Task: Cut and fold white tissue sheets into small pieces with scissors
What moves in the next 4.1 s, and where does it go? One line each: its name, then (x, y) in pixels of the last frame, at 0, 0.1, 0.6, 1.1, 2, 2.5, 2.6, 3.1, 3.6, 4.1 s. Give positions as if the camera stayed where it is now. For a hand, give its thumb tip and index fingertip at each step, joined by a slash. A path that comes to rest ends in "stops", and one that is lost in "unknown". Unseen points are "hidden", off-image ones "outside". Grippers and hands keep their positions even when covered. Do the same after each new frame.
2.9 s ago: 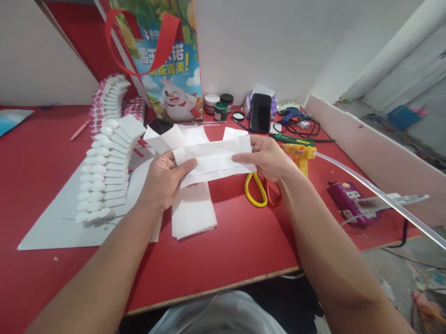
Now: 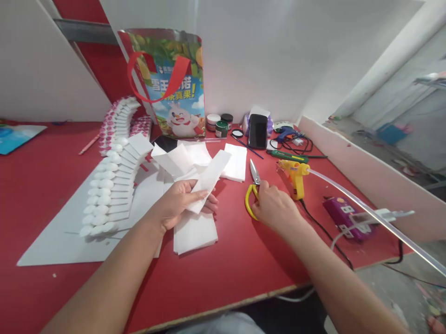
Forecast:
yellow and red handled scissors: (258, 190) (260, 188) (255, 209) (240, 205) (240, 200) (261, 189) (260, 194) (258, 201) stops
white tissue sheet: (209, 181) (206, 176) (203, 170) (205, 177) (198, 184) (185, 182) (191, 183) (204, 167) (220, 169) (238, 163)
left hand: (214, 191)/(210, 196) (212, 188)/(205, 193) (207, 177)/(206, 185) (209, 184)/(212, 189) (206, 181)/(213, 186) (181, 179)/(199, 162) (188, 177)/(203, 168) (181, 163)/(199, 163) (194, 170)/(205, 162) (197, 173)/(208, 167)
right hand: (260, 199)/(262, 192) (263, 200)/(264, 192) (246, 226)/(248, 209) (232, 217)/(234, 206) (225, 205)/(236, 200) (261, 185)/(265, 186) (259, 189)/(264, 188) (233, 169)/(230, 165) (235, 174)/(234, 175) (242, 168)/(243, 170)

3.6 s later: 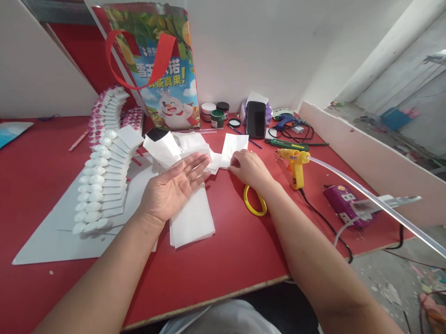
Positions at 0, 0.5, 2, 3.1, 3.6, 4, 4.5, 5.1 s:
white tissue sheet: (217, 161) (236, 155) hidden hidden hidden hidden hidden hidden
white tissue sheet: hidden (195, 149) (208, 157) (210, 167) (211, 167) (219, 179) (214, 178) (213, 175)
left hand: (188, 162)/(201, 153) (192, 165)/(204, 158) (211, 176)/(214, 164) (196, 167)/(195, 162) (191, 168)/(191, 159) (188, 175)/(192, 170) (199, 176)/(187, 174) (194, 175)/(191, 168)
right hand: (234, 166)/(232, 167) (241, 160)/(241, 161) (201, 166)/(204, 164) (223, 155)/(226, 151) (231, 162)/(229, 154) (237, 165)/(234, 161) (242, 165)/(236, 165) (232, 166)/(233, 149)

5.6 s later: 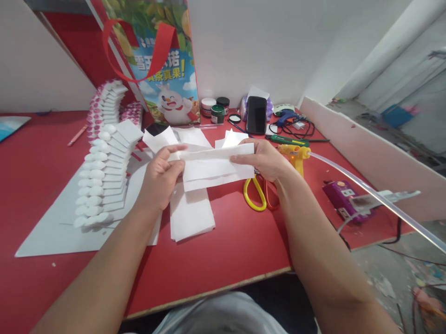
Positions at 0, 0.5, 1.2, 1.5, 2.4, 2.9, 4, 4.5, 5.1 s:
yellow and red handled scissors: (259, 186) (259, 186) (259, 186) (259, 186) (259, 186) (259, 186) (259, 186) (257, 181) (273, 190)
white tissue sheet: (215, 166) (214, 166) (211, 163) (216, 166) (214, 184) (214, 189) (210, 170) (204, 168) (199, 163)
right hand: (229, 160)/(236, 155) (225, 161)/(232, 156) (228, 162)/(228, 155) (237, 161)/(233, 154) (248, 173)/(233, 177) (242, 162)/(236, 163) (202, 161)/(211, 167) (258, 187)/(263, 181) (269, 199)/(260, 189)

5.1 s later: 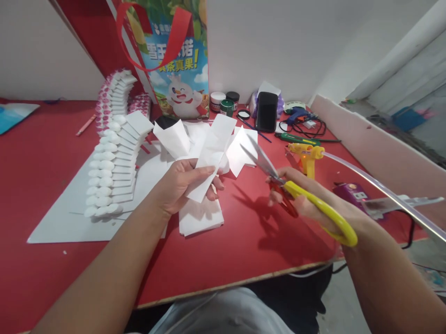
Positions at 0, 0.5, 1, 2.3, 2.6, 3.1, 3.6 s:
yellow and red handled scissors: (290, 189) (259, 197) (257, 196) (273, 187) (273, 193) stops
white tissue sheet: (212, 158) (219, 168) (220, 169) (217, 162) (222, 159) (211, 145) (219, 154)
left hand: (219, 169)/(218, 177) (225, 177)/(221, 188) (226, 181)/(222, 191) (196, 157)/(204, 144) (197, 147)/(208, 154) (208, 156)/(214, 146) (210, 158)/(218, 152)
right hand: (288, 199)/(274, 187) (251, 218)/(252, 202) (247, 214)/(248, 199) (272, 183)/(283, 182) (231, 184)/(228, 186) (231, 162)/(234, 137) (241, 154)/(236, 137)

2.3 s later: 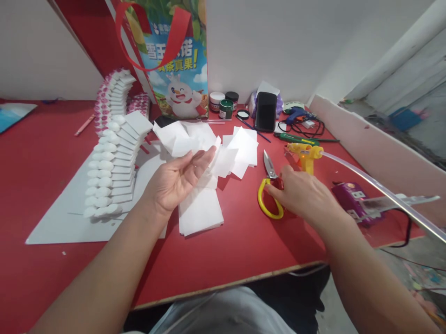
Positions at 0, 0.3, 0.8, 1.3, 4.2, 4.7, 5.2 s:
white tissue sheet: (216, 162) (221, 159) (210, 145) (219, 154) hidden hidden hidden
left hand: (195, 157)/(204, 144) (196, 147)/(207, 154) (208, 156)/(213, 146) (209, 158)/(217, 152) unknown
right hand: (271, 183)/(282, 181) (230, 184)/(227, 186) (230, 162)/(233, 137) (240, 154)/(235, 137) (244, 145)/(239, 128) (240, 150)/(238, 142) (241, 148)/(240, 141)

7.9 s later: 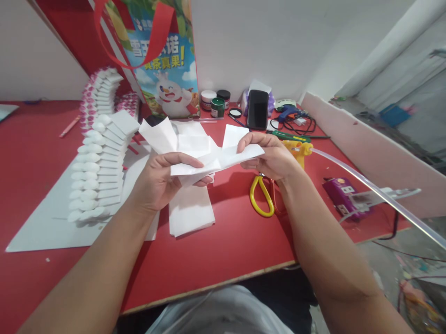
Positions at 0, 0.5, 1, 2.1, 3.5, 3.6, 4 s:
yellow and red handled scissors: (263, 189) (263, 189) (263, 189) (263, 189) (286, 181) (275, 185) (249, 194)
white tissue sheet: (217, 161) (220, 161) (216, 155) (213, 170) (204, 160) (203, 160) (207, 162)
left hand: (195, 165)/(199, 166) (215, 176)/(207, 171) (214, 172)/(207, 150) (219, 174)/(211, 186) (211, 166)/(206, 174) (210, 166)/(206, 173) (215, 168)/(210, 176)
right hand: (244, 155)/(243, 152) (247, 142)/(242, 141) (224, 148)/(229, 146) (227, 134)/(231, 158) (276, 178)/(271, 179) (269, 191)/(264, 187) (239, 214)/(242, 198)

